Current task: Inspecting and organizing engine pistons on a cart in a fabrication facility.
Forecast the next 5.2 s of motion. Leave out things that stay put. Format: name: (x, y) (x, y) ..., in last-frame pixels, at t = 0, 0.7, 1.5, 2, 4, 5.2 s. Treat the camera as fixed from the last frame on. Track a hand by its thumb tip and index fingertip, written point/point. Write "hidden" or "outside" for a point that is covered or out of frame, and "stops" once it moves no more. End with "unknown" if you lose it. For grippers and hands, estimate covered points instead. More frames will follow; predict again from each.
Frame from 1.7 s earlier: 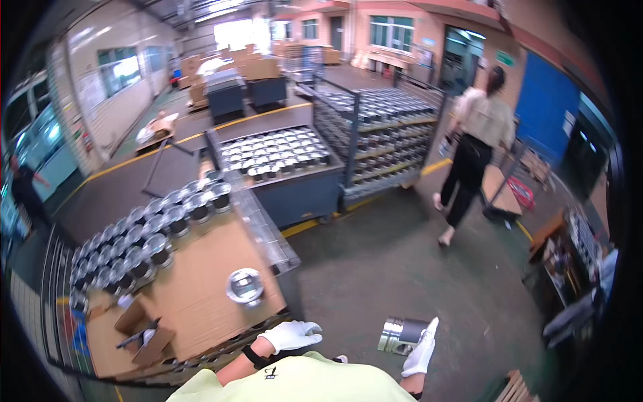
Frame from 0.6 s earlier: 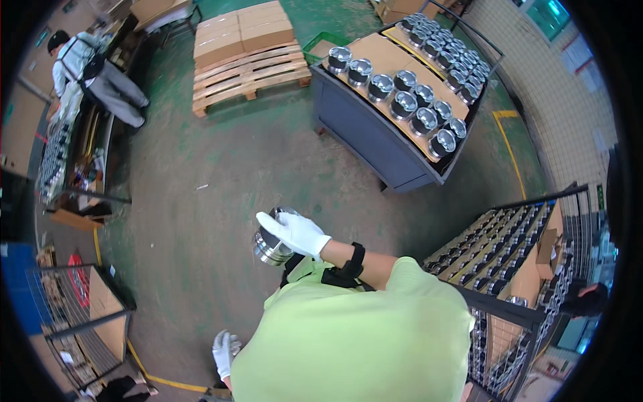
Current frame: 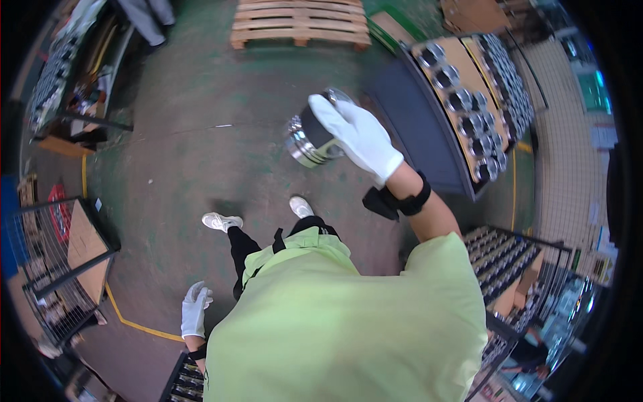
metal engine piston: (316, 131) (24, 191) hidden hidden (11, 192) (29, 206)
red plastic basket of pistons: (59, 213) (59, 213) (59, 213) (59, 213) (59, 213) (29, 205)
left hand: (205, 289)/(203, 282) (45, 268)/(49, 265) unknown
right hand: (317, 104)/(315, 119) (14, 171)/(22, 181) unknown

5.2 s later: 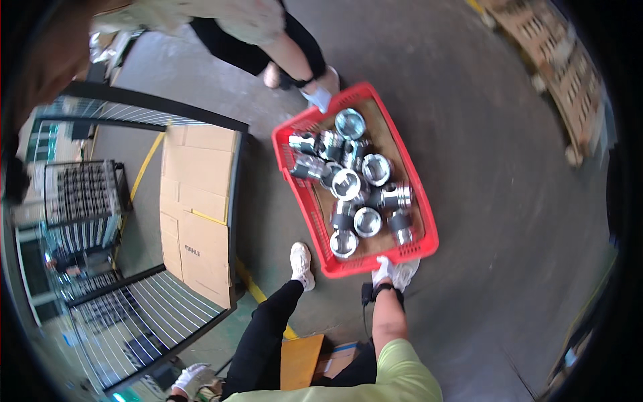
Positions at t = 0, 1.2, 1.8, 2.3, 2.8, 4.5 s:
metal engine piston: (346, 185) (291, 4) outside (170, 13) (124, 55) (77, 109)
red plastic basket of pistons: (356, 181) (332, 42) (279, 18) (210, 42) (169, 71) (111, 103)
left hand: (207, 377)/(210, 368) (207, 283)/(216, 277) (292, 142)/(304, 145) (313, 41)/(322, 55) (209, 46)/(218, 49) (72, 169)/(73, 169)
right hand: (378, 258)/(384, 253) (350, 41)/(351, 54) outside outside (159, 18)/(163, 23) (85, 93)/(88, 94)

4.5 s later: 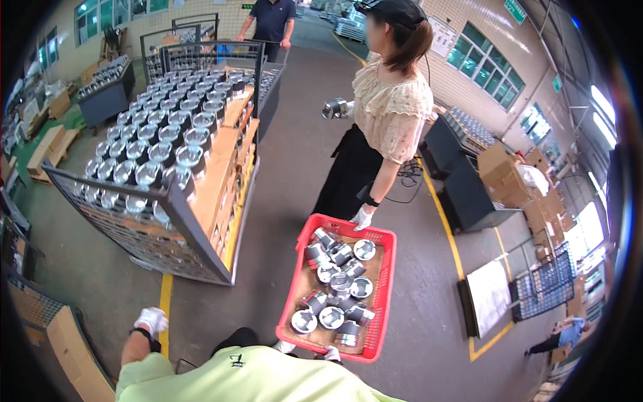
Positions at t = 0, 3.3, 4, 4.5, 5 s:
metal engine piston: (341, 285) (334, 71) (278, 59) (265, 55) (259, 46)
red plastic basket of pistons: (339, 287) (334, 71) (279, 60) (265, 56) (259, 47)
left hand: (162, 311)/(162, 313) (294, 73)/(295, 76) (251, 76)/(251, 79) (246, 72)/(248, 74) (234, 64)/(235, 63)
right hand: (329, 343)/(325, 344) (337, 83)/(337, 85) (290, 70)/(288, 72) (275, 65)/(274, 68) (265, 50)/(265, 52)

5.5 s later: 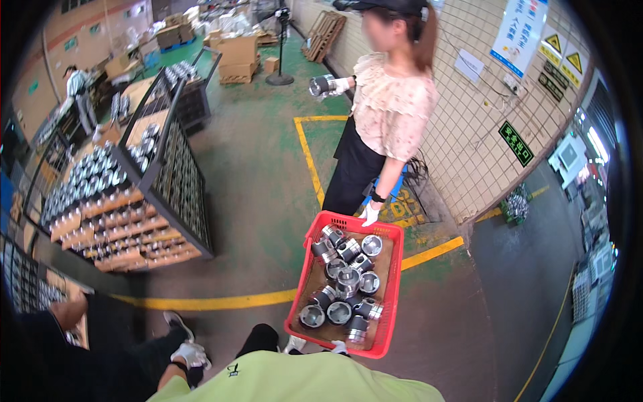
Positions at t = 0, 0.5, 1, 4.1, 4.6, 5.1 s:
metal engine piston: (348, 280) (341, 237) (321, 218) hidden hidden hidden
red plastic basket of pistons: (346, 283) (344, 244) (324, 228) hidden hidden hidden
left hand: (197, 349)/(203, 351) (196, 316)/(202, 319) (205, 332)/(210, 332) (203, 236)/(205, 237) (220, 187)/(220, 192) (227, 185)/(228, 191)
right hand: (330, 340)/(327, 340) (339, 292)/(335, 295) (330, 264)/(328, 269) (221, 110)/(228, 112) (213, 81)/(214, 85) (167, 97)/(170, 98)

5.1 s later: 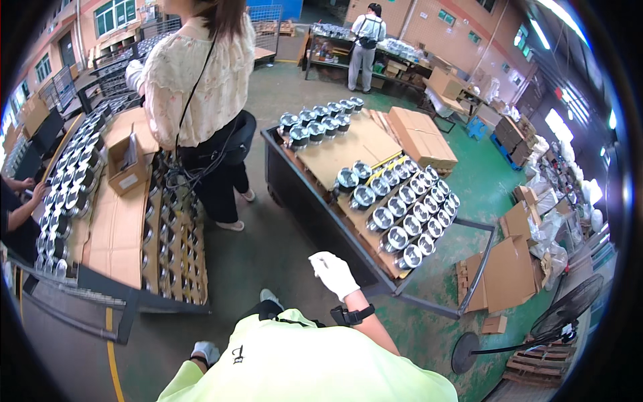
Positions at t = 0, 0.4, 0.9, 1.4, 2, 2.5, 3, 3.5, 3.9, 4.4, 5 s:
metal engine piston: hidden (67, 276) (67, 276) (67, 276) (73, 272) (83, 309) (89, 257) (181, 142) (213, 121) (209, 132) (214, 138)
left hand: (220, 349)/(216, 348) (211, 308)/(213, 304) (249, 336)/(251, 338) (240, 308)/(238, 307) (274, 320)/(277, 323) (245, 351)/(248, 352) (244, 317)/(246, 317) (193, 214)/(189, 214) (209, 139)/(207, 135) (196, 156)/(197, 150) (202, 161)/(202, 161)
right hand: (316, 262)/(316, 267) (288, 238)/(300, 237) (235, 181)/(239, 179) (147, 201)/(139, 203) (71, 293)/(72, 297) (83, 312)/(81, 313) (69, 244)/(76, 254) (174, 121)/(166, 131) (218, 108)/(207, 117) (215, 116)/(203, 123) (224, 123)/(210, 123)

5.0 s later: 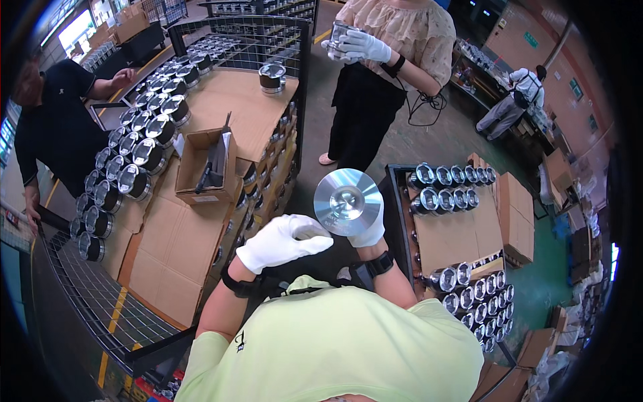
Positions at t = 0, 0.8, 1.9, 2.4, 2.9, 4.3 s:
metal engine piston: (348, 203) (337, 193) (312, 211) (323, 212) (316, 219) (202, 265)
left hand: (325, 242)/(324, 233) (320, 204)/(351, 199) (299, 217)/(282, 181) (296, 209)/(333, 207) (286, 226)/(275, 198) (171, 274)/(185, 248)
right hand: (366, 186)/(350, 180) (356, 163)/(340, 166) (346, 164)/(319, 164) (343, 167)/(322, 143) (342, 181)/(319, 170) (232, 287)/(175, 218)

